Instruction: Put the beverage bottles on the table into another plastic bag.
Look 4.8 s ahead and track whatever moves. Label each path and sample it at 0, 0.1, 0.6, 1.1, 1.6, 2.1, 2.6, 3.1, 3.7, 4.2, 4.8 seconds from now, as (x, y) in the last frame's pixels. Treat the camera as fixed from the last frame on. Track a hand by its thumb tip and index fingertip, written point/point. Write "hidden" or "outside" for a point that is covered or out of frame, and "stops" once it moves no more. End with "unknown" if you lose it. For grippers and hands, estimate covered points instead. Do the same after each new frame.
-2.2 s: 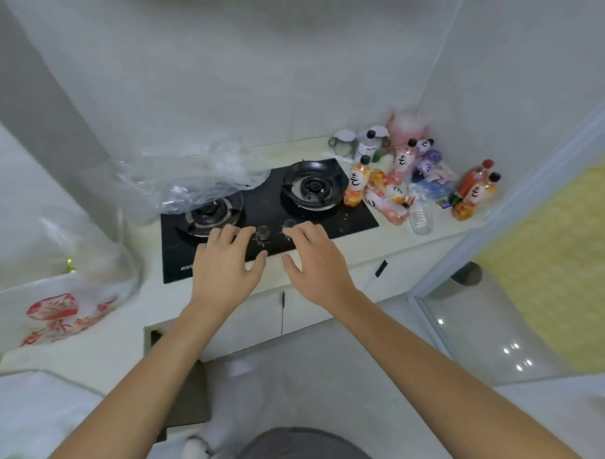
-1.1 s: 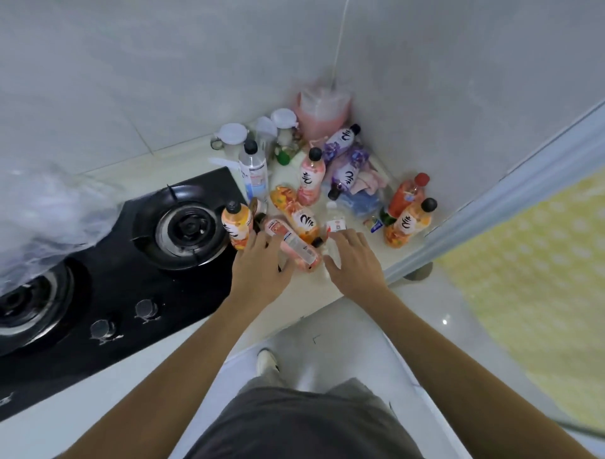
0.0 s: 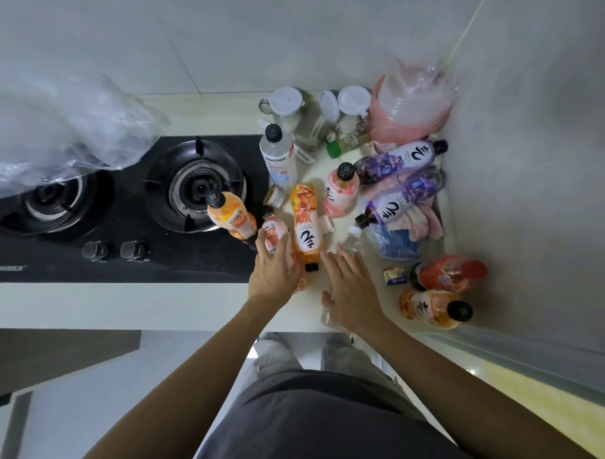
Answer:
pink drink bottle with black cap: (282, 248) (281, 247) (283, 263) (283, 265) (258, 277) (212, 287) (167, 257) (161, 254) stops
orange drink bottle with black cap: (306, 225) (306, 225) (307, 225) (304, 225) (297, 231) (272, 249) (205, 262) (200, 255) (210, 253) stops
left hand: (302, 258)/(288, 234) (302, 259)/(289, 235) (290, 259)/(264, 241) (289, 242)/(260, 244) (268, 278)/(238, 262) (225, 296)/(191, 276) (176, 265)/(140, 246) (169, 263)/(134, 240) (224, 250)/(204, 219) (297, 233)/(289, 203) (281, 231)/(283, 207)
right hand: (323, 292)/(326, 251) (326, 293)/(326, 252) (302, 266)/(321, 261) (304, 258)/(319, 256) (292, 241)/(303, 229) (260, 247)/(269, 239) (186, 257)/(196, 250) (178, 254)/(189, 238) (269, 249)/(277, 234) (316, 258)/(317, 231) (317, 261)/(318, 229)

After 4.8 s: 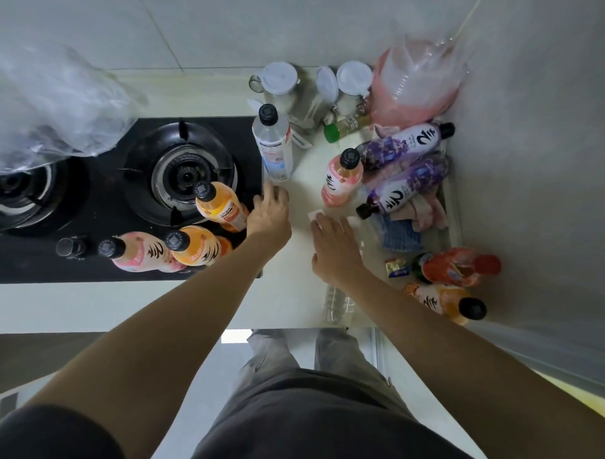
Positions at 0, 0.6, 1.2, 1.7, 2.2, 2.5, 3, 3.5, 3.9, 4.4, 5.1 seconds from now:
clear water bottle with white cap: (339, 293) (339, 293) (339, 293) (345, 275) (328, 235) (311, 210) (302, 212) stops
small snack cup with orange-brown lid: (275, 192) (279, 234) (275, 263) (281, 257) (279, 269) (278, 274) hidden hidden hidden (275, 283) (234, 299)
small white square packet: (316, 216) (311, 239) (304, 260) (304, 260) (304, 260) (304, 260) (304, 260) (304, 260) (304, 260) (298, 257) (267, 282)
small blue and yellow snack packet: (397, 268) (397, 268) (397, 268) (397, 268) (397, 268) (397, 268) (397, 268) (396, 267) (346, 258) hidden hidden
left hand: (278, 222)/(279, 196) (278, 271)/(279, 237) (279, 294)/(277, 270) (289, 274)/(285, 251) (279, 284)/(280, 266) (281, 287)/(280, 265) (281, 290)/(281, 265) (294, 283)/(297, 250) (289, 284)/(293, 255) (273, 298)/(277, 272) (243, 311)/(236, 279)
right hand: (316, 254)/(316, 220) (313, 278)/(311, 246) (323, 273)/(320, 252) (334, 251)/(356, 231) (317, 245)/(335, 212) (300, 223)/(319, 193) (292, 232)/(316, 194) (355, 292)/(371, 269) (326, 298)/(326, 262) (299, 285)/(294, 257) (273, 295)/(265, 280)

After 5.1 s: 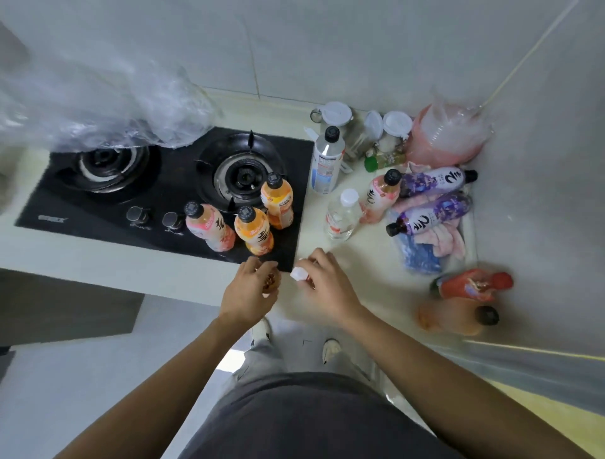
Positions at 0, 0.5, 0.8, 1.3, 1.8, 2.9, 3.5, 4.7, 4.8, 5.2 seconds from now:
small snack cup with orange-brown lid: (270, 281) (124, 333) outside outside outside hidden hidden hidden hidden hidden
small white square packet: (300, 274) (154, 306) outside outside outside outside outside hidden hidden hidden
left hand: (277, 292)/(275, 263) (138, 329)/(121, 310) outside outside outside outside outside outside outside outside
right hand: (305, 284)/(300, 269) (157, 316)/(140, 302) outside outside outside outside outside outside outside outside

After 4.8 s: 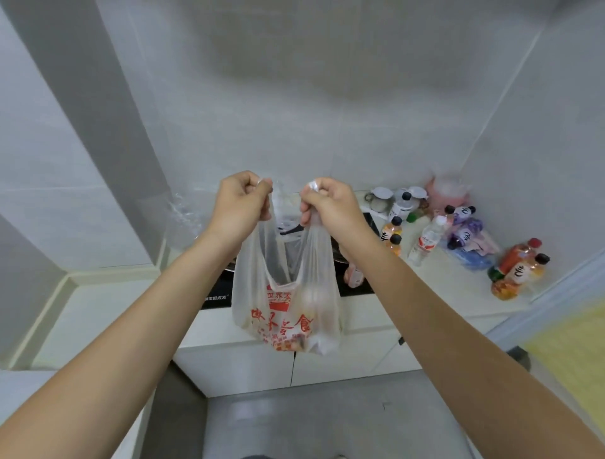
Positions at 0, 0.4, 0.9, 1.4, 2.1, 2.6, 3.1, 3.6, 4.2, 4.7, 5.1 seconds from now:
translucent plastic bag with red print: (285, 292) (291, 242) (281, 201) (284, 186) (288, 192) (276, 201) stops
white plastic bag with green print: (28, 393) (28, 393) (28, 393) (28, 393) (28, 393) (28, 393) (28, 393) (28, 393) outside outside outside
left hand: (267, 182)/(269, 191) (285, 142)/(286, 152) (274, 105)/(278, 112) (269, 117)/(272, 121) (260, 141)/(257, 144) (155, 250)/(129, 242) outside outside outside outside outside
right hand: (305, 196)/(302, 200) (307, 150)/(306, 156) (302, 113)/(296, 117) (297, 118)/(290, 123) (289, 135)/(289, 137) (179, 238)/(168, 220) (12, 442)/outside outside/(11, 438) (57, 448)/(53, 439) outside/(50, 445) (80, 380)/(87, 388)

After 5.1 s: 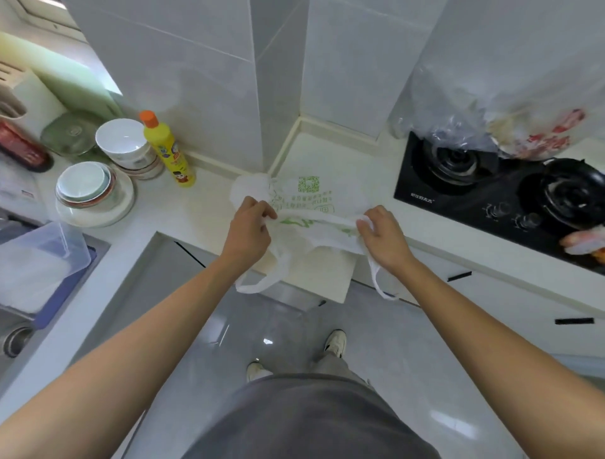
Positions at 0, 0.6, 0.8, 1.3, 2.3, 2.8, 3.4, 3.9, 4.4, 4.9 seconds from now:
white plastic bag with green print: (307, 213) (339, 195) (338, 189) (333, 179) (328, 180) (324, 181) (327, 196) stops
left hand: (254, 228)/(271, 219) (279, 195)/(293, 195) (291, 181)/(292, 193) (310, 203)/(282, 176) (313, 197)/(293, 208) (309, 201)/(290, 211) (308, 230)/(290, 199) (284, 226)/(293, 213) (312, 234)/(290, 210) (307, 234)/(287, 202)
right hand: (361, 221)/(363, 230) (395, 174)/(385, 185) (371, 175)/(369, 172) (362, 195)/(364, 150) (372, 176)/(358, 175) (351, 179)/(364, 178) (375, 212)/(358, 200) (365, 200)/(354, 195) (370, 212)/(353, 181) (375, 209)/(360, 191)

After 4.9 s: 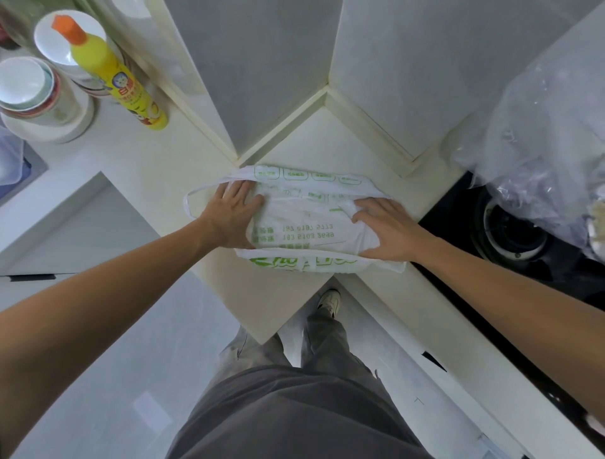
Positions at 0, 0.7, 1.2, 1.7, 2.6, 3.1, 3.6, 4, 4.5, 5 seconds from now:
white plastic bag with green print: (304, 220) (301, 218) (303, 218) (303, 215) (311, 216) (336, 197) (319, 174) stops
left hand: (259, 250)/(256, 199) (256, 232)/(249, 202) (260, 249)/(252, 206) (260, 240)/(257, 203) (261, 275)/(262, 223) (282, 232)/(296, 185) (393, 277)/(418, 223) outside outside outside
right hand: (357, 257)/(355, 222) (352, 238)/(358, 207) (349, 252)/(357, 197) (350, 238)/(355, 193) (344, 270)/(371, 226) (356, 257)/(392, 224) (412, 302)/(467, 279) outside outside outside

